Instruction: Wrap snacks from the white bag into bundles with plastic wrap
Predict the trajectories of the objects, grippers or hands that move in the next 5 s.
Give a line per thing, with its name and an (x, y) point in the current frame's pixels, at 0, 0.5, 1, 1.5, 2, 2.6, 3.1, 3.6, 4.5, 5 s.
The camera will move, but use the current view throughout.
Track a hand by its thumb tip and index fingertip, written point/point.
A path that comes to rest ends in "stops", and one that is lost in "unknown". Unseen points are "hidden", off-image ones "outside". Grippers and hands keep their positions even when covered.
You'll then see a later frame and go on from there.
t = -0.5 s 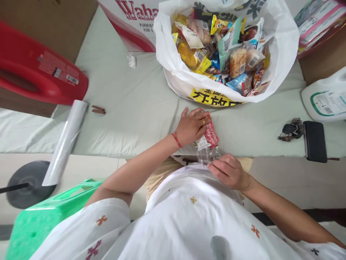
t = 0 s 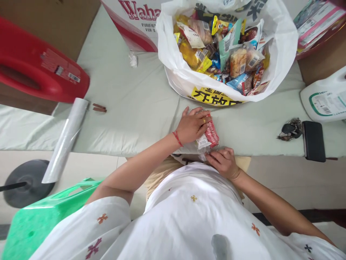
wrapped bundle of red, white and yellow snacks: (208, 135) (207, 135) (203, 131) (202, 124) (207, 128) (210, 128) (209, 128) (208, 127) (202, 125) (195, 122)
left hand: (208, 124)/(213, 120) (209, 125)/(214, 121) (207, 123)/(215, 118) (202, 131)/(203, 119) (203, 133)/(200, 122) (203, 136)/(203, 121) (207, 133)/(208, 119) (208, 127)/(205, 119) (206, 145)/(215, 139) (189, 129)/(183, 122)
right hand: (211, 159)/(203, 157) (217, 149)/(208, 150) (206, 134)/(208, 134) (205, 134)/(206, 136) (225, 110)/(221, 110) (231, 100)/(221, 105) (212, 110)/(208, 115) (209, 124)/(206, 109) (209, 129)/(201, 117) (217, 130)/(216, 110)

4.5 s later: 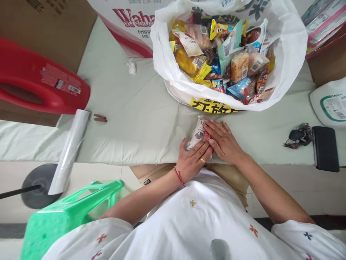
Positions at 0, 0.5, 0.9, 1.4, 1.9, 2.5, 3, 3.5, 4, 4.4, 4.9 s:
wrapped bundle of red, white and yellow snacks: (201, 135) (192, 135) (185, 138) (188, 141) (196, 141) (256, 158) outside (312, 81) (299, 89) (282, 140) (230, 143)
left hand: (206, 156)/(215, 149) (186, 143)/(181, 135) (175, 136)/(175, 134) (174, 134)/(182, 131) (170, 130)/(186, 133) (196, 148)/(196, 146) (191, 148)/(192, 145) (192, 148)/(194, 146) (194, 150)/(196, 148) (214, 152)/(214, 154) (213, 146)/(215, 149)
right hand: (208, 140)/(201, 126) (217, 142)/(216, 119) (214, 135)/(203, 127) (206, 138)/(207, 143) (204, 139)/(206, 133) (256, 154)/(261, 147) (318, 86)/(323, 78) (297, 92)/(335, 74) (297, 95)/(304, 84) (289, 154)/(301, 139) (241, 154)/(235, 144)

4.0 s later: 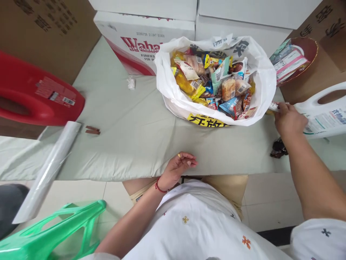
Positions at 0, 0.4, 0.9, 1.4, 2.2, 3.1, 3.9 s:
wrapped bundle of red, white and yellow snacks: (277, 108) (268, 151) (224, 154) (225, 154) (219, 140) (210, 148) (310, 47)
left hand: (192, 161)/(193, 159) (211, 163)/(210, 165) (209, 157)/(211, 161) (219, 172)/(222, 155) (216, 154)/(216, 141) (209, 158)/(205, 161) (206, 166)/(204, 166)
right hand: (275, 113)/(280, 104) (275, 163)/(283, 150) (235, 164)/(229, 155) (234, 169)/(227, 158) (239, 158)/(246, 131) (214, 160)/(213, 157) outside/(325, 69)

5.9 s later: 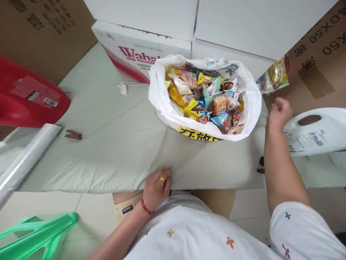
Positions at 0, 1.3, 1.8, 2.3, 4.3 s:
roll of plastic wrap: (26, 165) (26, 165) (26, 165) (26, 165) (21, 173)
red basket of packets: (281, 72) hidden hidden (260, 82) hidden
left hand: (167, 175)/(172, 172) (168, 175)/(174, 171) (168, 173)/(174, 170) (168, 174)/(174, 170) (48, 206)/(53, 206)

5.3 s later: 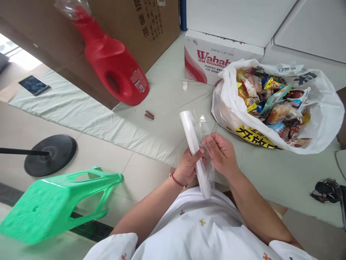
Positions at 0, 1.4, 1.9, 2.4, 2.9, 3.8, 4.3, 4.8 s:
roll of plastic wrap: (195, 154) (201, 163) (191, 156) (179, 158) (183, 158) (133, 158) (124, 120) (115, 137)
sheet of clear plastic wrap: (207, 148) (251, 172) (238, 160) (232, 161) (233, 163) (238, 162) (233, 161) (231, 161)
left hand: (204, 148)/(203, 151) (214, 159)/(200, 153) (203, 153)/(190, 149) (189, 151)/(180, 148) (192, 141)/(183, 130) (142, 128)/(133, 124) (139, 116)/(128, 109) (231, 151)/(232, 143)
right hand: (209, 136)/(205, 145) (310, 166)/(298, 166) unknown

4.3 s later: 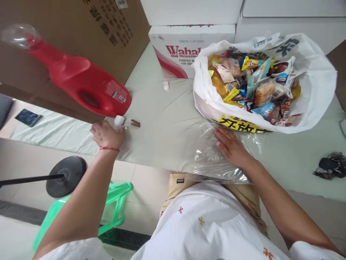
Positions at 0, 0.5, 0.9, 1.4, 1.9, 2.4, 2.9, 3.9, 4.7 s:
roll of plastic wrap: (111, 134) (103, 152) stops
sheet of clear plastic wrap: (224, 153) (221, 154) (220, 153) (218, 153) stops
mint green snack packet: (258, 75) (258, 75) (258, 75) (258, 75) (258, 75) (257, 73) outside (213, 142) (213, 142)
clear packet of dark snacks: hidden hidden hidden hidden hidden hidden (329, 116) (245, 153) (213, 142)
small tan snack packet: hidden hidden hidden hidden hidden hidden (305, 98) (261, 162) (271, 147)
left hand: (125, 127)/(113, 122) (220, 144)/(221, 135) (212, 143)/(209, 128) (208, 141)/(208, 128) (208, 140)/(207, 128) (208, 140)/(207, 128) (208, 139)/(208, 128) (207, 139)/(208, 129) (204, 137)/(208, 128)
right hand: (217, 143)/(213, 131) (228, 136)/(217, 126) (256, 140)/(254, 133) (257, 100)/(270, 89) (259, 92)/(281, 79) (244, 86)/(271, 67) (336, 87)/(302, 84) (243, 143)/(241, 151) (254, 143)/(257, 138)

